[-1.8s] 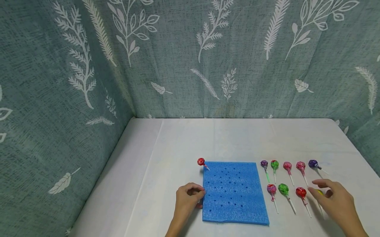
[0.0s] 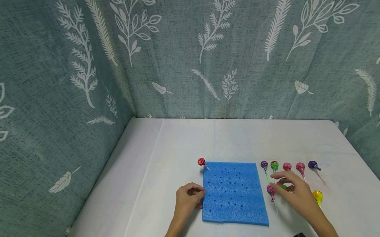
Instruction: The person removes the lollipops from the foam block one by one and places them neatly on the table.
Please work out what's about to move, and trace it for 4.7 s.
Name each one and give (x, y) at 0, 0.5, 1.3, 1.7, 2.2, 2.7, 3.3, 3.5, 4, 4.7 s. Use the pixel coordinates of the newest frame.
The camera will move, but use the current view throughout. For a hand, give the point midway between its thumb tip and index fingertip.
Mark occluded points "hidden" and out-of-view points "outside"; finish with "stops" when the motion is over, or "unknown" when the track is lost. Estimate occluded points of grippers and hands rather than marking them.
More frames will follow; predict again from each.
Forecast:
red lollipop: (202, 163) (202, 163) (202, 163) (202, 163) (202, 163) (202, 163) (201, 164) (202, 165) (208, 164) (215, 157)
right hand: (264, 179) (254, 176) (233, 172) (222, 167) (210, 162) (194, 158) (188, 165) (192, 166) (200, 164) (208, 155)

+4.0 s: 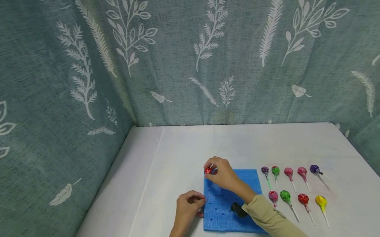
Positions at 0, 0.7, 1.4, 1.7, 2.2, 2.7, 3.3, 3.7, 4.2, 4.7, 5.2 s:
red lollipop: (208, 171) (215, 164) (228, 166) (234, 167) (243, 170) (248, 173) (254, 175) (263, 176) (278, 178) (291, 182) (305, 185)
right hand: (200, 172) (207, 163) (219, 164) (225, 166) (233, 168) (238, 170) (245, 172) (253, 171) (268, 174) (280, 177) (295, 180)

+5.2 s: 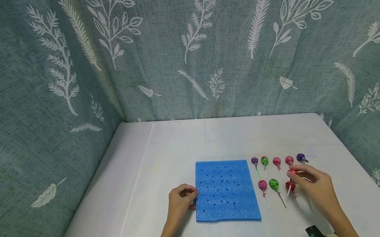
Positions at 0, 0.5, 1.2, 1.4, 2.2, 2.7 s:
red lollipop: (292, 173) (304, 175) (316, 178) (318, 177) (317, 182) (318, 184)
right hand: (283, 168) (294, 170) (306, 172) (307, 172) (307, 177) (307, 181)

